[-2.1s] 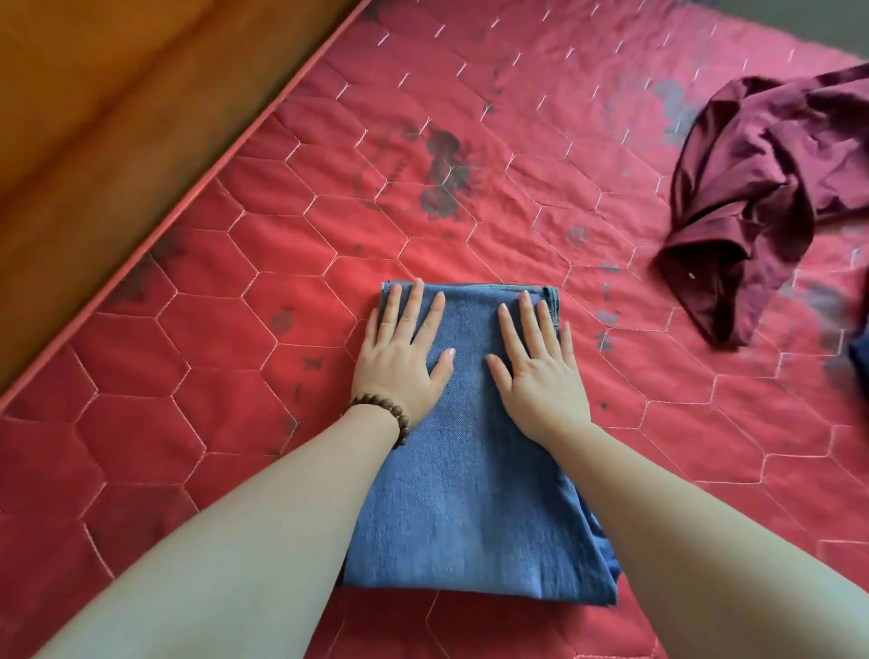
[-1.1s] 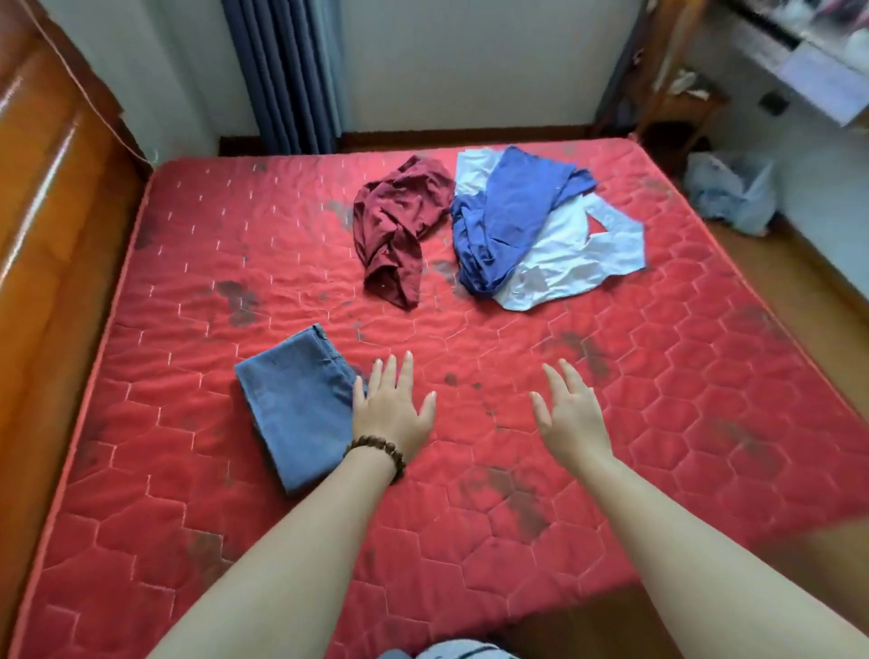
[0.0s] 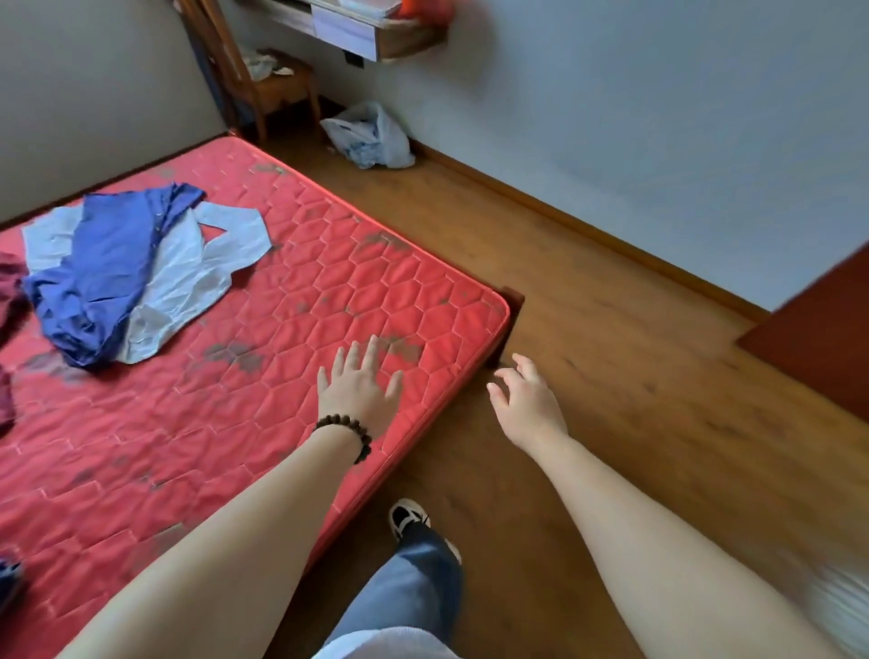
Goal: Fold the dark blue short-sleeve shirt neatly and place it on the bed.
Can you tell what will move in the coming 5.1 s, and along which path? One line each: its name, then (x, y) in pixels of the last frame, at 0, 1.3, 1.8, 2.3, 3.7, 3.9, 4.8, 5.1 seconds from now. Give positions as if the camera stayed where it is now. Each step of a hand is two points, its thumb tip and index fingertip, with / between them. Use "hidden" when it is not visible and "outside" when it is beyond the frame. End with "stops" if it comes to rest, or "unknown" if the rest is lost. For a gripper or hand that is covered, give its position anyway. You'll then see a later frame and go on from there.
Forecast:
dark blue short-sleeve shirt: (106, 265) (106, 265) (106, 265) (106, 265) (106, 265) (195, 315) (127, 114) (99, 55)
pale blue long-sleeve shirt: (174, 272) (174, 272) (174, 272) (179, 273) (186, 14) stops
left hand: (397, 367)/(373, 331) (235, 273)/(194, 276) (199, 321)/(156, 328) (177, 327)/(168, 326) (238, 427)/(205, 437) (226, 435)/(225, 434) outside outside
right hand: (491, 382)/(495, 373) (290, 238)/(281, 237) (222, 300)/(207, 285) (209, 310)/(195, 302) (247, 402)/(217, 394) (233, 411)/(230, 411) outside outside

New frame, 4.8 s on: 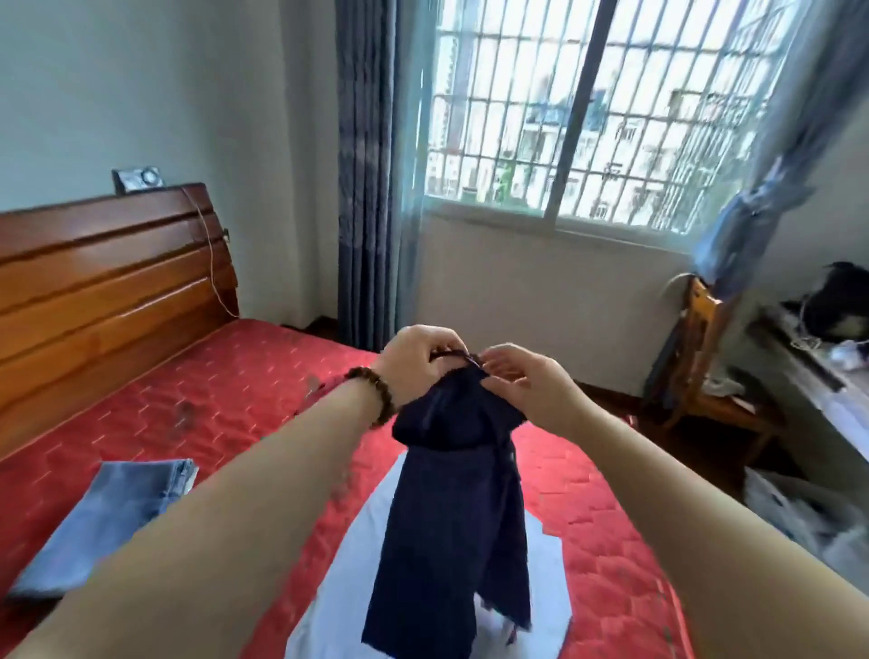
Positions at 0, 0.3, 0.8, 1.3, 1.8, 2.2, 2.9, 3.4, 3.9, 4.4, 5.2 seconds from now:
dark blue short-sleeve shirt: (451, 510) (455, 492) (430, 444) (426, 458) (489, 467) (465, 459) (441, 472) (428, 471) (453, 456) (446, 471) (469, 454)
left hand: (454, 362)/(463, 364) (512, 291)/(504, 285) (408, 278)/(398, 300) (414, 323)/(437, 288) (405, 242)/(401, 259) (419, 241)/(413, 255) (472, 272)/(465, 286) (467, 297)/(474, 288) (421, 335)/(406, 307) (458, 353)/(449, 349) (429, 321)/(382, 348)
right hand: (485, 384)/(480, 367) (495, 316)/(493, 325) (512, 260)/(506, 262) (546, 269)/(553, 267) (578, 267)/(554, 259) (582, 267)/(575, 264) (476, 285)/(482, 289) (500, 267)/(505, 242) (526, 238)/(539, 241) (488, 252)/(478, 246) (590, 243)/(585, 242)

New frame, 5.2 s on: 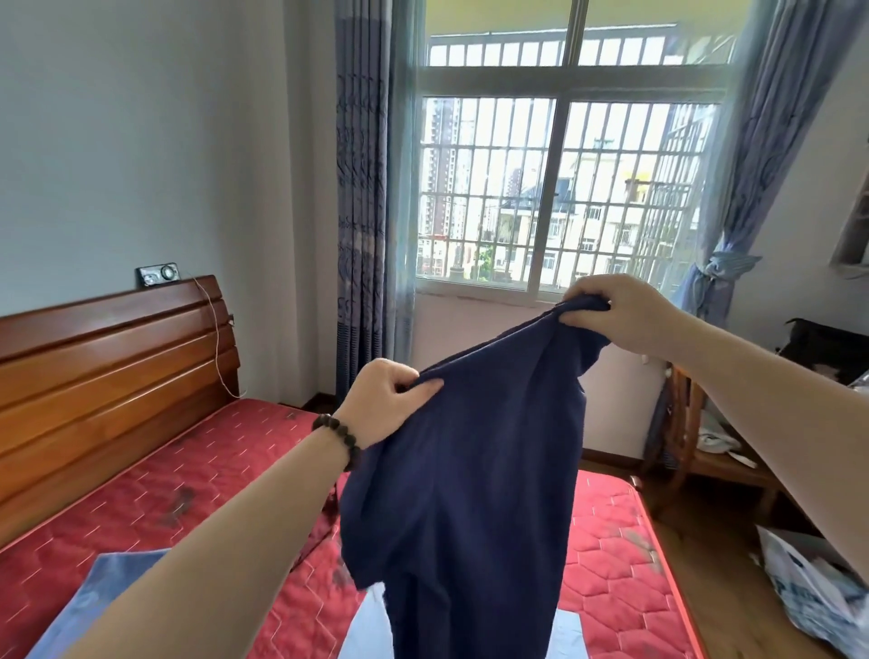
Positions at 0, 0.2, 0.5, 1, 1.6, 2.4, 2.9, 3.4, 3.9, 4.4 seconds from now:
dark blue short-sleeve shirt: (482, 496) (505, 499) (510, 515) (545, 513) (552, 561) outside outside outside outside outside
left hand: (440, 383)/(403, 406) (444, 456)/(424, 462) (440, 461)/(422, 474) (449, 497)/(432, 503) (429, 478)/(408, 483) unknown
right hand: (564, 315)/(560, 314) (569, 328)/(566, 327) (582, 343)/(577, 340) (610, 330)/(601, 325) (745, 403)/(737, 400) unknown

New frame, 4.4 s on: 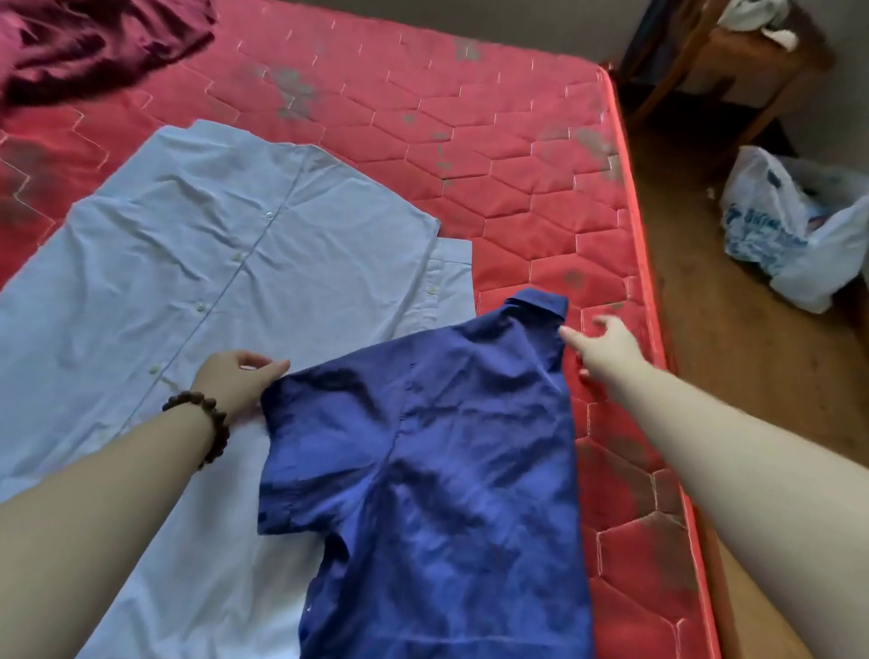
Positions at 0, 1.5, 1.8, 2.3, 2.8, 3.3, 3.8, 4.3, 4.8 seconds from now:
dark blue short-sleeve shirt: (455, 510) (454, 535) (454, 535) (454, 535) (454, 535) (454, 535) (454, 535) (454, 535) (476, 536)
left hand: (291, 363)/(280, 370) (414, 480)/(419, 439) (418, 610)/(399, 541) outside outside outside (304, 624)/(246, 544) (329, 464)/(285, 480) (321, 493)/(338, 465)
right hand: (556, 329)/(588, 320) (484, 455)/(487, 414) (472, 581)/(488, 526) outside outside outside (385, 599)/(389, 523) (343, 390)/(320, 335) (405, 354)/(393, 345)

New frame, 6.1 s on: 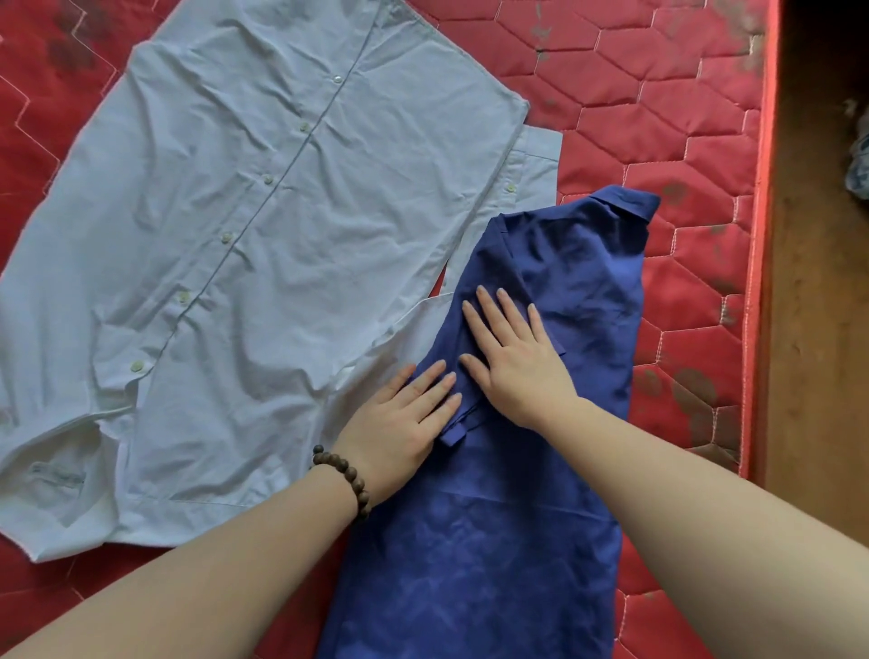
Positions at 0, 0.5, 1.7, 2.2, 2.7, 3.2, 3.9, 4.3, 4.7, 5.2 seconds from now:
dark blue short-sleeve shirt: (509, 448) (511, 439) (494, 452) (494, 452) (494, 452) (486, 474) (504, 397) (510, 406) (512, 420) (521, 433)
left hand: (427, 421)/(451, 393) (422, 445)/(461, 376) (456, 417)/(453, 354) (399, 650)/(409, 561) outside outside (395, 450)/(398, 462) (384, 489)/(392, 498) (384, 495)/(378, 519) (454, 541)/(459, 481)
right hand: (466, 351)/(471, 299) (493, 267)/(514, 271) (487, 366)/(495, 319) (475, 644)/(493, 571) outside outside (583, 488)/(576, 508) (589, 553)/(582, 555) (597, 555)/(591, 562) (531, 552)/(555, 505)

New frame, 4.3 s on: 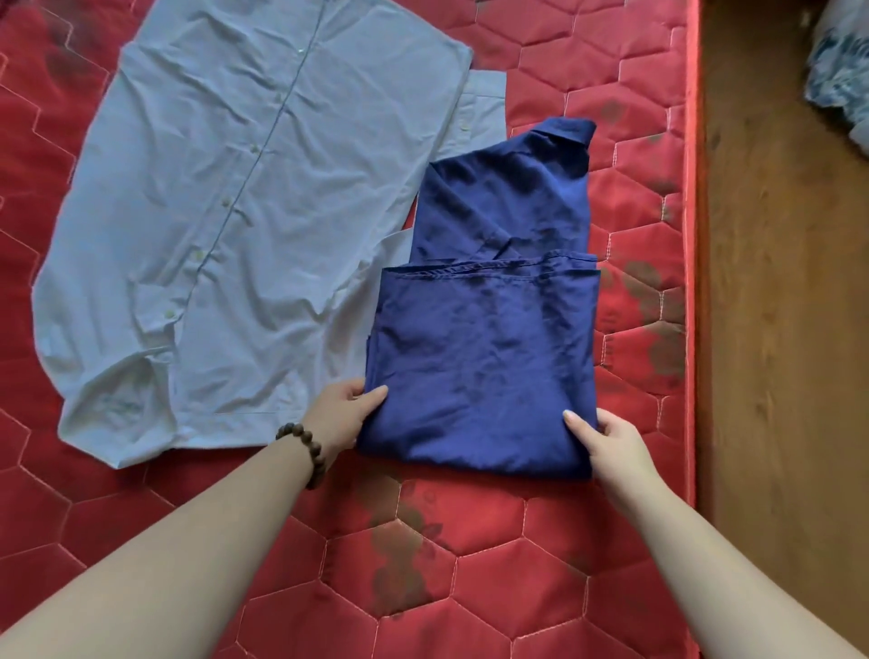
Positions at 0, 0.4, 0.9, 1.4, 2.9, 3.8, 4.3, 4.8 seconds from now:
dark blue short-sleeve shirt: (489, 319) (488, 323) (491, 322) (491, 322) (496, 310) (501, 222) (501, 198) (502, 197)
left hand: (386, 385)/(394, 394) (386, 387)/(384, 406) (444, 408)/(444, 366) (420, 361)/(413, 325) (383, 360)/(424, 337) (407, 178)/(428, 194) (416, 175)/(423, 177) (414, 182)/(415, 197)
right hand: (560, 416)/(556, 419) (564, 411)/(561, 420) (511, 417)/(527, 379) (553, 383)/(579, 345) (588, 368)/(542, 354) (589, 229)/(572, 232) (587, 208)/(585, 212) (597, 201)/(599, 220)

